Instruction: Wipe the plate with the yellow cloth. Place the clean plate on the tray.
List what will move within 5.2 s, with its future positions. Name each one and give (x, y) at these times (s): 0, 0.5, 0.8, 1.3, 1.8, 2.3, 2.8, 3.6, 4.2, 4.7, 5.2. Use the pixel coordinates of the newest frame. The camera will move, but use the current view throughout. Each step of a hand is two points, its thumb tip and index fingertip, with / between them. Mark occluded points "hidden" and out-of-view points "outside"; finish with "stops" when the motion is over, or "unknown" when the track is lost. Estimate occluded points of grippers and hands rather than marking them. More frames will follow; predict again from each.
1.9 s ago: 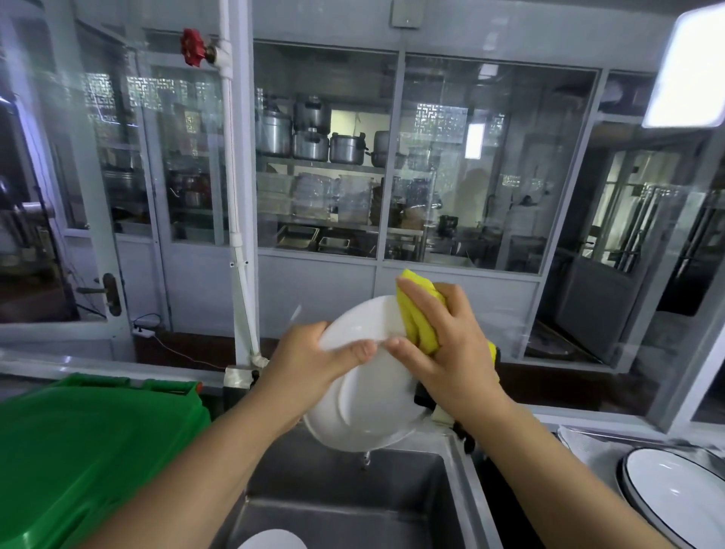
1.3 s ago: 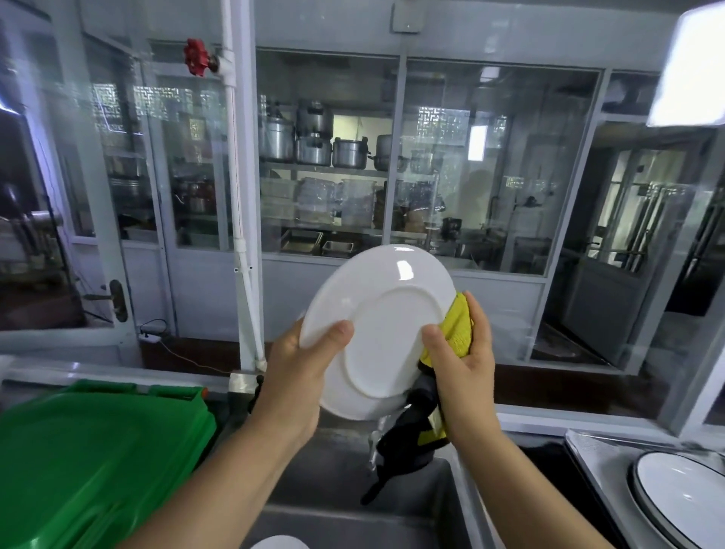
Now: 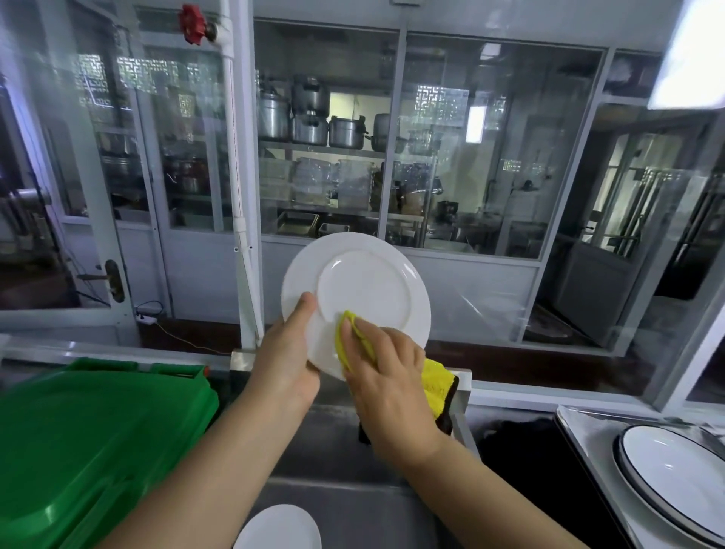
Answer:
yellow and black cloth: (421, 378) (403, 373) (389, 371) (341, 384) (469, 474) outside outside outside outside outside (504, 511)
white plate: (357, 303) (349, 307) (342, 316) (314, 347) (351, 392) (531, 496) outside outside outside stops
left hand: (307, 290)/(318, 296) (295, 301)/(311, 304) (283, 296)/(292, 299) (254, 304)/(262, 308) (302, 345)/(308, 350) (530, 460)/(529, 457) outside outside outside outside (381, 532)/(374, 517)
right hand: (353, 367)/(349, 321) (358, 379)/(339, 354) (392, 354)/(379, 330) (308, 391)/(289, 362) (475, 433)/(467, 396) outside outside outside outside outside (492, 475)/(484, 448)

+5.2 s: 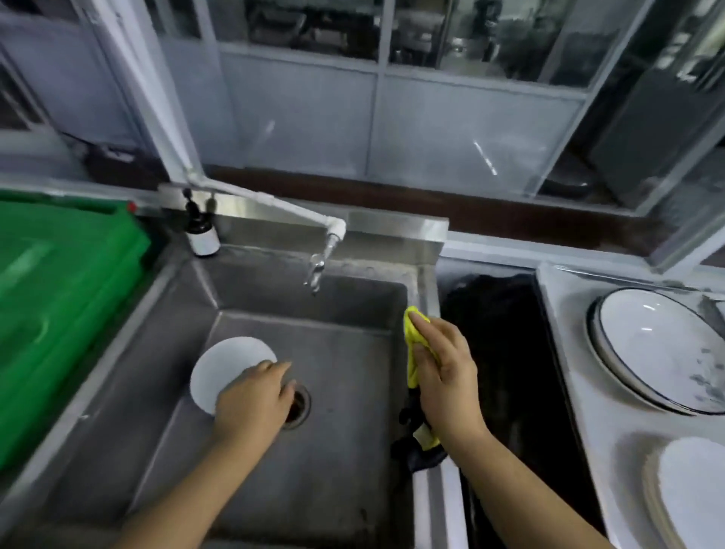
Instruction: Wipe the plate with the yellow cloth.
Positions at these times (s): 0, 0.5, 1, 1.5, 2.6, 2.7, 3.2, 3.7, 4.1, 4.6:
yellow and black cloth: (415, 379) (261, 359) (258, 362) (260, 365) (301, 261) (292, 223) (264, 133) (193, 158) (115, 4) (219, 135)
white plate: (230, 371) (230, 371) (235, 383) (237, 380) (235, 227) (235, 208) (220, 187) (179, 132) (225, 193) (181, 106)
left hand: (289, 379)/(288, 364) (192, 393)/(190, 396) (198, 397)/(190, 404) (203, 390)/(202, 391) (131, 192)/(141, 221) (117, 162)/(114, 202) outside/(76, 134) outside outside/(28, 83) outside
right hand: (414, 340)/(408, 311) (266, 335)/(261, 318) (265, 339)/(261, 323) (267, 341)/(264, 323) (298, 249)/(293, 224) (289, 202)/(283, 171) (213, 127)/(228, 53) (130, 169)/(111, 116) outside outside

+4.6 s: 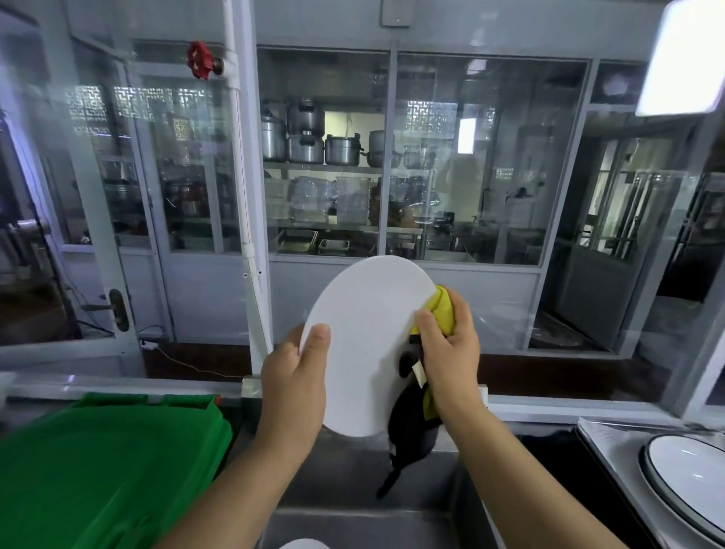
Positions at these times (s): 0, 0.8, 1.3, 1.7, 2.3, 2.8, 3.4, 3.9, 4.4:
yellow and black cloth: (424, 368) (431, 347) (438, 363) (439, 324) (444, 333) (439, 357) (431, 371) (406, 412) (458, 374)
white plate: (368, 345) (371, 368) (370, 383) (382, 396) (382, 371) (366, 348) (359, 339) (356, 331) (348, 340)
left hand: (321, 322)/(342, 333) (343, 309)/(342, 347) (349, 318)/(353, 339) (362, 318)/(348, 367) (323, 309)/(356, 334) (291, 292)/(327, 306) (283, 295)/(317, 304) (271, 304)/(302, 314) (256, 304)/(293, 320)
right hand: (423, 309)/(433, 285) (415, 302)/(417, 271) (418, 323)/(426, 294) (382, 312)/(380, 274) (374, 318)/(393, 271) (394, 375)/(374, 328) (382, 364)/(392, 311) (348, 431)/(316, 397) (443, 336)/(442, 291)

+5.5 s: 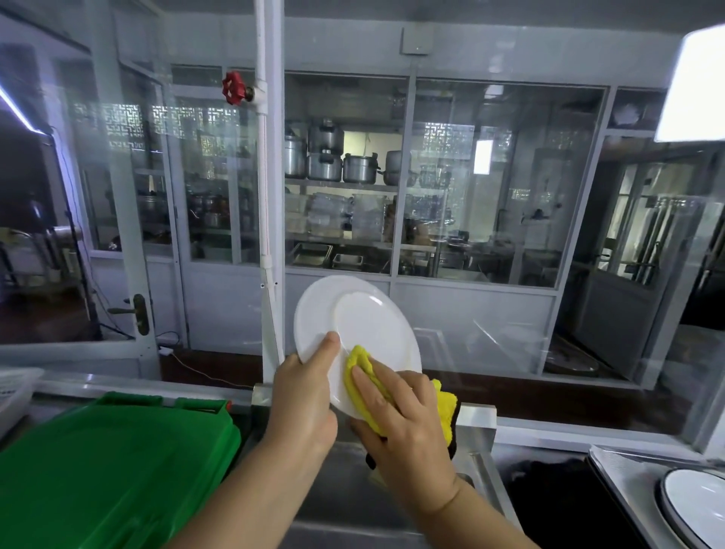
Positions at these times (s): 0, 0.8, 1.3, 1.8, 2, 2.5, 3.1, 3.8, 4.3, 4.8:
yellow and black cloth: (408, 396) (406, 382) (429, 356) (439, 367) (406, 337) (434, 369) (449, 381) (441, 382) (452, 378) (448, 372)
white plate: (358, 345) (354, 351) (372, 370) (359, 367) (378, 403) (382, 349) (378, 389) (390, 340) (379, 377) (368, 352)
left hand: (332, 332)/(331, 335) (316, 319)/(325, 329) (341, 331)/(347, 340) (331, 330)/(335, 338) (386, 350)/(377, 365) (367, 325)/(364, 335) (374, 340)/(377, 340) (359, 316)/(364, 309) (375, 332)/(375, 327) (328, 311)/(337, 306)
right hand: (351, 406)/(357, 364) (361, 399)/(340, 362) (378, 357)/(366, 319) (420, 362)/(402, 334) (378, 335)/(363, 298) (441, 307)/(439, 285) (409, 359)/(431, 311) (426, 331)/(452, 301) (411, 342)/(431, 296) (441, 331)/(447, 293)

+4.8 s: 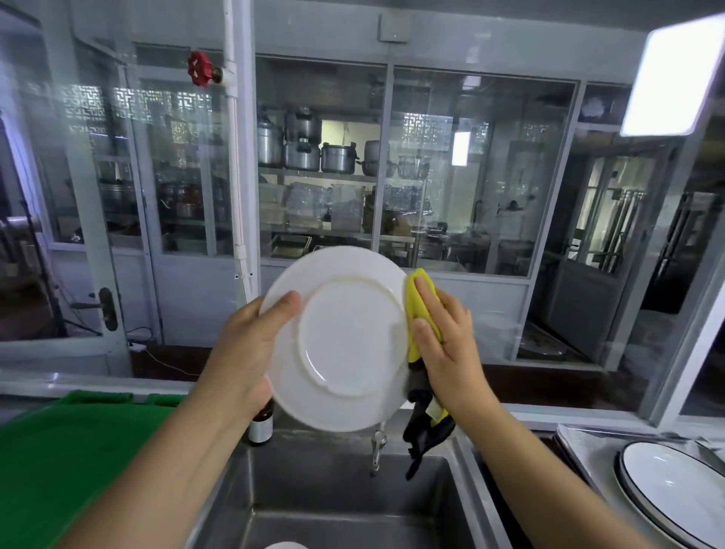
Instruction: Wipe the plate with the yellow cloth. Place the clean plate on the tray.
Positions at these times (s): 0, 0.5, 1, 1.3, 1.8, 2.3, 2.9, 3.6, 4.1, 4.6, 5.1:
yellow and black cloth: (420, 357) (403, 390) (439, 376) (442, 380) (411, 394) (403, 379) (322, 402) (371, 418) (507, 518) outside outside
white plate: (340, 338) (351, 314) (336, 333) (344, 343) (341, 350) (289, 364) (228, 376) (270, 413) (387, 442) outside outside
left hand: (298, 298)/(309, 293) (297, 301)/(310, 305) (272, 299)/(282, 303) (293, 306)/(304, 310) (300, 309)/(321, 331) (256, 325)/(273, 309) (230, 338)/(252, 327) (296, 373)/(318, 362) (373, 392)/(393, 388) (623, 509)/(634, 502) outside
right hand: (413, 316)/(419, 279) (337, 397)/(326, 352) (436, 340)/(431, 300) (404, 340)/(412, 304) (367, 383)/(360, 367) (363, 378)/(368, 342) (255, 433)/(243, 384) (319, 404)/(318, 363) (496, 543)/(482, 482) outside outside

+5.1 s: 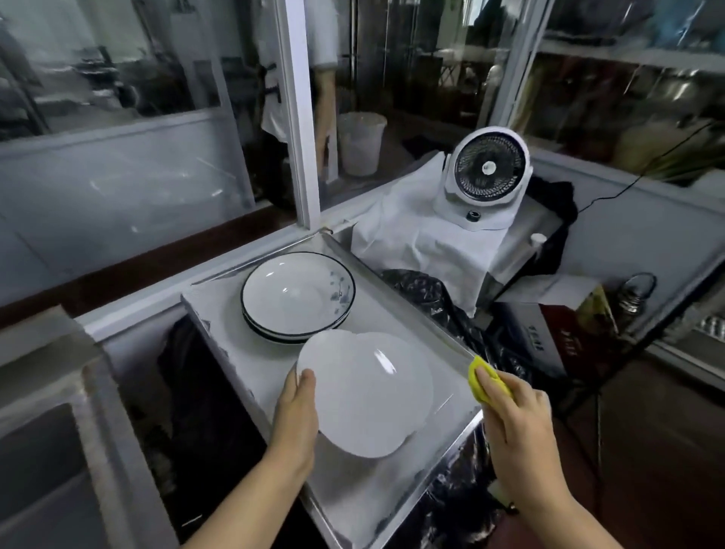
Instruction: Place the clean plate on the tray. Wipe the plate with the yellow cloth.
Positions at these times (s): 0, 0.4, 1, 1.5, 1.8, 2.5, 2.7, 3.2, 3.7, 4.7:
yellow and black cloth: (485, 387) (497, 382) (455, 355) (421, 351) (276, 356) outside outside outside outside outside
white plate: (365, 393) (383, 371) (378, 376) (372, 378) (372, 378) hidden hidden hidden hidden hidden
left hand: (307, 369)/(316, 353) (333, 359)/(338, 345) (322, 371)/(316, 358) (319, 370)/(312, 363) (181, 422)/(182, 399) outside outside outside outside unknown
right hand: (482, 408)/(475, 370) (495, 403)/(490, 364) (455, 371)/(446, 337) (425, 368)/(410, 335) (285, 370)/(260, 338) outside outside outside outside unknown

